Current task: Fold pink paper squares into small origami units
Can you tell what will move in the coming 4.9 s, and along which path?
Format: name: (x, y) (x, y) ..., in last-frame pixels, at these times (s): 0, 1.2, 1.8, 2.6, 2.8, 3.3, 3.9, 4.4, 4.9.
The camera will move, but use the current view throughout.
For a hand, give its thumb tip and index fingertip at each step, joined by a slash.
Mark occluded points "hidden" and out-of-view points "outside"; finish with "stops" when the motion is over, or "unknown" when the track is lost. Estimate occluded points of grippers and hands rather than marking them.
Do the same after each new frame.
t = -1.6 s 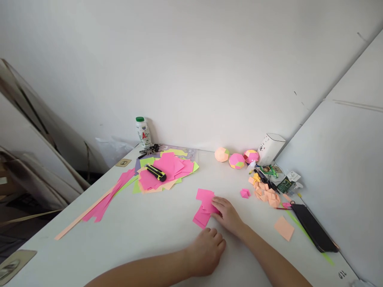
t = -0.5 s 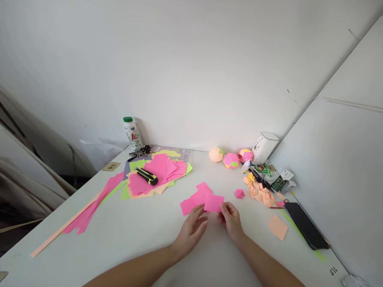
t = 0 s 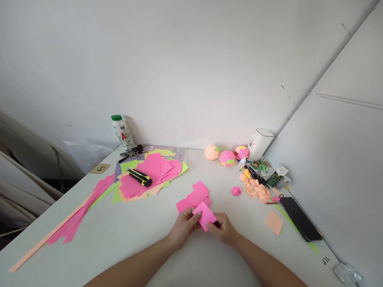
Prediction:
left hand: (201, 211)/(202, 218) (204, 214)/(203, 221) (206, 219)/(208, 222) (206, 220)/(207, 220) (207, 222)/(207, 220) (207, 221)/(207, 222) stops
right hand: (206, 224)/(207, 231) (208, 220)/(205, 222) (207, 217)/(209, 219) (208, 220)/(208, 223) (208, 219)/(210, 224) stops

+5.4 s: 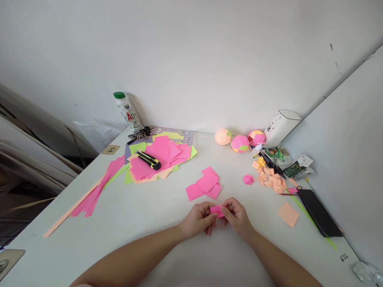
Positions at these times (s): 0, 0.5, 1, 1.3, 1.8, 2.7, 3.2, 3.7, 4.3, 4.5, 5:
pink paper square: (217, 210) (218, 210) (220, 212) (221, 214) (215, 209) (217, 211) (222, 204) (217, 206) (216, 205) stops
left hand: (219, 213)/(220, 212) (219, 212)/(220, 212) (221, 215)/(221, 215) (222, 216)/(221, 215) (218, 211)/(216, 205) (221, 217)/(215, 217) (215, 205)/(210, 209) (216, 204)/(213, 208) (216, 205)/(214, 207) (216, 206)/(215, 206) (216, 210)/(215, 205)
right hand: (222, 206)/(223, 210) (224, 206)/(222, 205) (220, 220)/(218, 203) (221, 220)/(217, 204) (223, 213)/(222, 201) (220, 216)/(219, 206) (224, 209)/(223, 201) (223, 207)/(220, 206) (224, 207)/(219, 205) (223, 208)/(219, 208) (222, 209)/(218, 210)

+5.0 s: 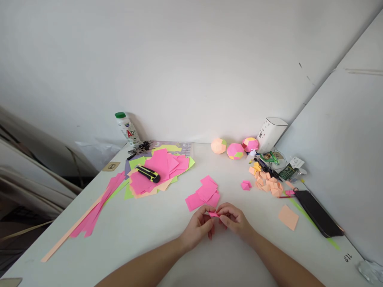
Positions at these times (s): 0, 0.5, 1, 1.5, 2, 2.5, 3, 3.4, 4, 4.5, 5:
pink paper square: (214, 214) (215, 220) (215, 218) (214, 214) (217, 214) (218, 212) (218, 211) (217, 214) (218, 215) (216, 217) (219, 223)
left hand: (216, 218)/(215, 213) (219, 221)/(217, 219) (216, 212)/(217, 219) (212, 208)/(214, 216) (214, 211)/(217, 221) (218, 218)/(219, 220) (218, 217)/(218, 221) (216, 215)/(217, 218) (219, 218)/(217, 225) (219, 222)/(217, 226) (220, 227)/(218, 230)
right hand: (221, 216)/(218, 217) (221, 216)/(221, 221) (227, 213)/(225, 208) (217, 228)/(213, 220) (220, 218)/(218, 225) (220, 217)/(222, 221) (221, 217)/(222, 221) (221, 215)/(219, 212) (220, 216)/(221, 223) (220, 218)/(221, 226) (221, 228)/(225, 230)

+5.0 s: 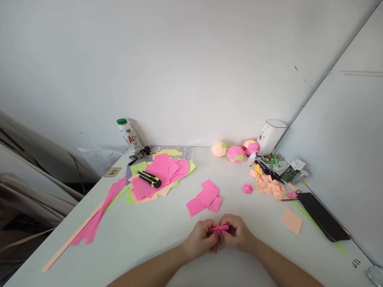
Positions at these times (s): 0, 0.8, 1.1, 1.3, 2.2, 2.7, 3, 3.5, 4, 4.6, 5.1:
pink paper square: (220, 228) (218, 222) (219, 223) (219, 224) (221, 221) (222, 220) (224, 219) (225, 218) (224, 218) (217, 218) (216, 216)
left hand: (222, 232)/(219, 235) (221, 224)/(219, 230) (222, 226)/(218, 229) (222, 227)/(218, 229) (221, 228)/(217, 227) (219, 224)/(213, 225) (215, 220)/(211, 222) (215, 226)/(199, 228) (214, 223)/(199, 226) (217, 221)/(206, 220) (215, 216)/(205, 218)
right hand: (223, 234)/(227, 235) (222, 227)/(221, 229) (220, 229)/(222, 234) (221, 230)/(223, 234) (223, 226)/(224, 230) (223, 225)/(223, 230) (224, 223)/(223, 227) (226, 220)/(229, 228) (225, 220)/(228, 228) (224, 220)/(229, 229) (225, 224)/(221, 210)

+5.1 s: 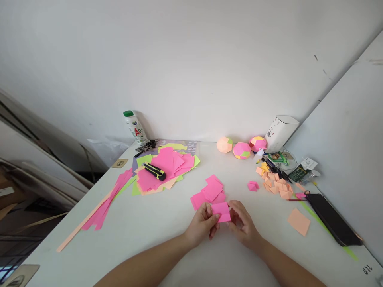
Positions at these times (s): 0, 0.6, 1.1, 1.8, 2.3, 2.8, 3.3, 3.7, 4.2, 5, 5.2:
pink paper square: (221, 212) (224, 215) (225, 223) (225, 217) (225, 222) (222, 219) (220, 218) (225, 215) stops
left hand: (219, 212)/(209, 213) (221, 217)/(218, 224) (219, 214)/(216, 221) (220, 216)/(214, 217) (223, 220)/(223, 214) (219, 211)/(223, 213) (217, 208)/(221, 213) (220, 214)/(224, 217) (223, 217)/(224, 219) (224, 216)/(224, 222) (224, 217)/(224, 223)
right hand: (229, 221)/(226, 207) (227, 218)/(224, 223) (229, 215)/(231, 227) (228, 219)/(231, 222) (229, 226)/(226, 228) (226, 225)/(222, 222) (224, 227)/(221, 229) (226, 219)/(222, 221) stops

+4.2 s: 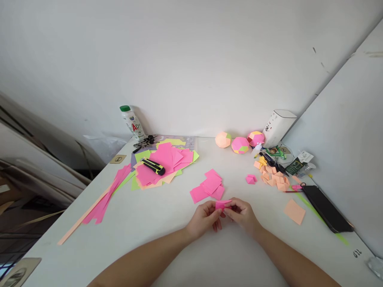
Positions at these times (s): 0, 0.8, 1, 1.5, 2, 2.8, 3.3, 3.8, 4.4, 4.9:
pink paper square: (223, 205) (222, 206) (222, 206) (222, 206) (222, 207) (222, 209) (224, 215) (221, 210) (220, 214) (225, 207)
left hand: (223, 208)/(223, 210) (224, 207)/(223, 213) (223, 208)/(223, 214) (223, 207)/(222, 213) (223, 208)/(221, 215) (223, 209)/(224, 212) (222, 217)/(227, 217) (219, 215)/(224, 209) (220, 215)/(221, 217) (219, 212)/(214, 215)
right hand: (225, 209)/(225, 210) (224, 210)/(223, 212) (224, 210)/(223, 211) (225, 208)/(224, 206) (227, 207)/(225, 207) (225, 210)/(225, 215) (227, 219)/(226, 220) (229, 208)/(231, 212) (224, 213)/(225, 218) (228, 210)/(231, 214)

